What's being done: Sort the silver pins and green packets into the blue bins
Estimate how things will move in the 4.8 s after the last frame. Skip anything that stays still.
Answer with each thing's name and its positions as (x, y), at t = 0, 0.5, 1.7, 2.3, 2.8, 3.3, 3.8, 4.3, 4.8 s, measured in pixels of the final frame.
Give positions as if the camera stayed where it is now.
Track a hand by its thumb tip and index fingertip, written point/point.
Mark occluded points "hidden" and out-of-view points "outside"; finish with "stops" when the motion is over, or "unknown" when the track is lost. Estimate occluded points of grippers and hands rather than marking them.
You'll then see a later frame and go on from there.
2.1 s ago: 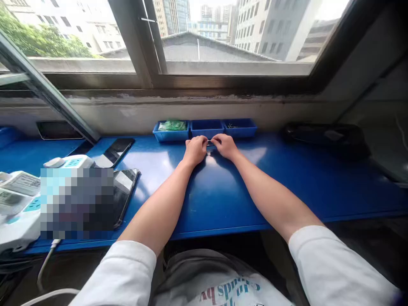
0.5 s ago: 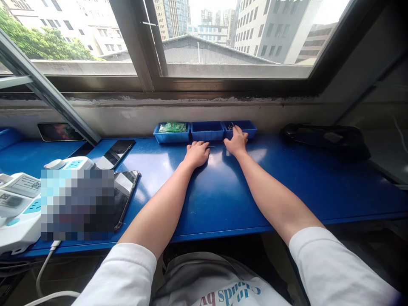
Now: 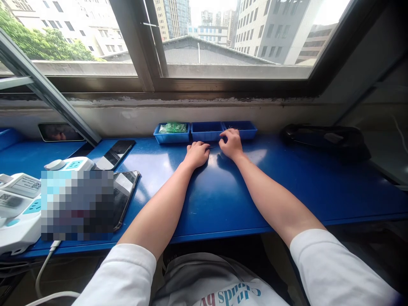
small silver pin: hidden hidden (210, 143) (211, 143) (211, 143) (221, 128) (232, 123) (237, 119) hidden
right hand: (222, 140)/(219, 137) (213, 152)/(210, 152) (213, 141)/(214, 146) (212, 140)/(215, 148) (217, 141)/(214, 142) (227, 135)/(225, 130) (232, 136)/(233, 124) (229, 140)/(236, 123) (216, 148)/(212, 147)

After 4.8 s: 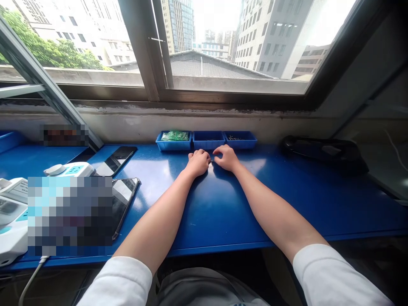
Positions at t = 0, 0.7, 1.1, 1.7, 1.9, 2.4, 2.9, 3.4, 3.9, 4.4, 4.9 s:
left hand: (210, 159)/(210, 160) (209, 155)/(210, 156) (206, 153)/(209, 156) (198, 152)/(190, 140) (198, 154)/(188, 141) (198, 155)/(189, 143) (200, 156)/(190, 154) (199, 160)/(191, 154) (195, 160)/(186, 153) stops
right hand: (217, 157)/(213, 156) (213, 153)/(211, 157) (212, 155)/(210, 153) (215, 154)/(211, 144) (219, 147)/(217, 136) (234, 148)/(238, 136) (232, 156)/(236, 153) stops

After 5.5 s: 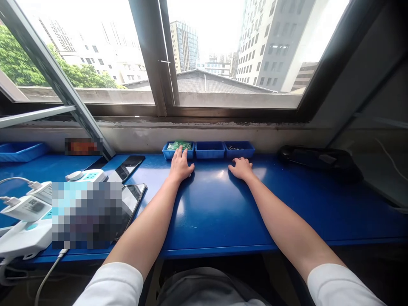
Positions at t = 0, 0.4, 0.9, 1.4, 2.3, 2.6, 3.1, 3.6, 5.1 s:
blue plastic bin: (178, 150) (178, 151) (184, 163) (208, 167) (216, 158) (218, 158) (220, 155) (214, 152) (177, 151)
pile of green packets: (179, 145) (180, 145) (184, 159) (208, 163) (218, 172) stops
left hand: (193, 163)/(187, 148) (192, 162)/(186, 149) (207, 164)/(199, 168) (193, 154)/(189, 157) (199, 165)/(200, 160) (199, 167)/(199, 167) (200, 161)/(201, 160) (199, 158)/(192, 145) (177, 158)/(168, 150)
right hand: (231, 164)/(233, 161) (230, 164)/(233, 161) (225, 159)/(225, 163) (222, 159)/(224, 166) (233, 153)/(235, 159) (237, 149)/(237, 161) (236, 151)/(236, 160) (231, 151)/(231, 150) (227, 154)/(226, 159)

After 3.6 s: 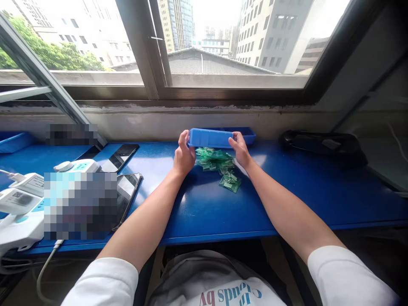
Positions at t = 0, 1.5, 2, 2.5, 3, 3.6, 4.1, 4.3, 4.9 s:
blue plastic bin: (211, 139) (172, 140) stops
pile of green packets: (217, 162) (217, 162) (217, 162) (217, 163) (219, 164) (214, 162) (209, 162) stops
left hand: (195, 146)/(187, 132) (172, 147)/(162, 138) (185, 150)/(174, 138) (210, 152)/(204, 139) (227, 177)/(221, 147) (218, 170)/(210, 153) (207, 149)/(203, 144) (202, 148)/(198, 136) (204, 149)/(200, 136)
right hand: (229, 138)/(229, 137) (225, 141)/(224, 147) (225, 145)/(226, 144) (215, 159)/(215, 147) (218, 157)/(214, 151) (211, 156)/(211, 150) (210, 160)/(209, 151) stops

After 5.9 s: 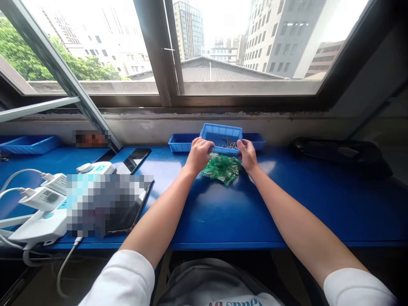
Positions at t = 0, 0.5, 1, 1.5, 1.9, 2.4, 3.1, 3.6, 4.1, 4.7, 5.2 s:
blue plastic bin: (221, 139) (229, 139) (221, 143) (218, 145) (220, 146) (219, 146) (228, 139) (232, 137) (221, 140) (224, 133) (216, 138)
bunch of dark metal pins: (230, 144) (233, 149) (227, 158) (223, 161) (223, 166) stops
left hand: (210, 147)/(215, 147) (213, 152)/(213, 143) (226, 171)/(223, 152) (225, 165)/(222, 152) (223, 166)/(221, 158) (223, 169)/(223, 160) (224, 170)/(224, 162) (216, 153)/(212, 146) (214, 141)/(209, 138) unknown
right hand: (237, 141)/(238, 142) (237, 146)/(240, 145) (225, 155)/(235, 144) (223, 159)/(232, 144) (226, 160)/(232, 145) (226, 162)/(230, 149) (232, 152)/(238, 145) (247, 132)/(245, 136) (241, 131)/(242, 125) (232, 142)/(232, 142) (225, 144)/(225, 143)

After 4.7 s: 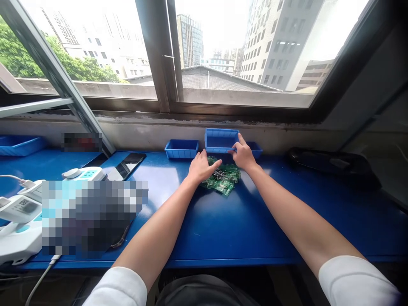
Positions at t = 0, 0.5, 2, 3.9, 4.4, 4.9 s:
blue plastic bin: (222, 141) (214, 146) stops
blue plastic bin: (251, 150) (251, 150) (244, 149) hidden (227, 158) (224, 157)
bunch of silver pins: hidden hidden (239, 148) hidden (222, 159) (223, 162)
right hand: (230, 150)/(230, 150) (223, 153)/(223, 151) (241, 153)/(243, 147) unknown

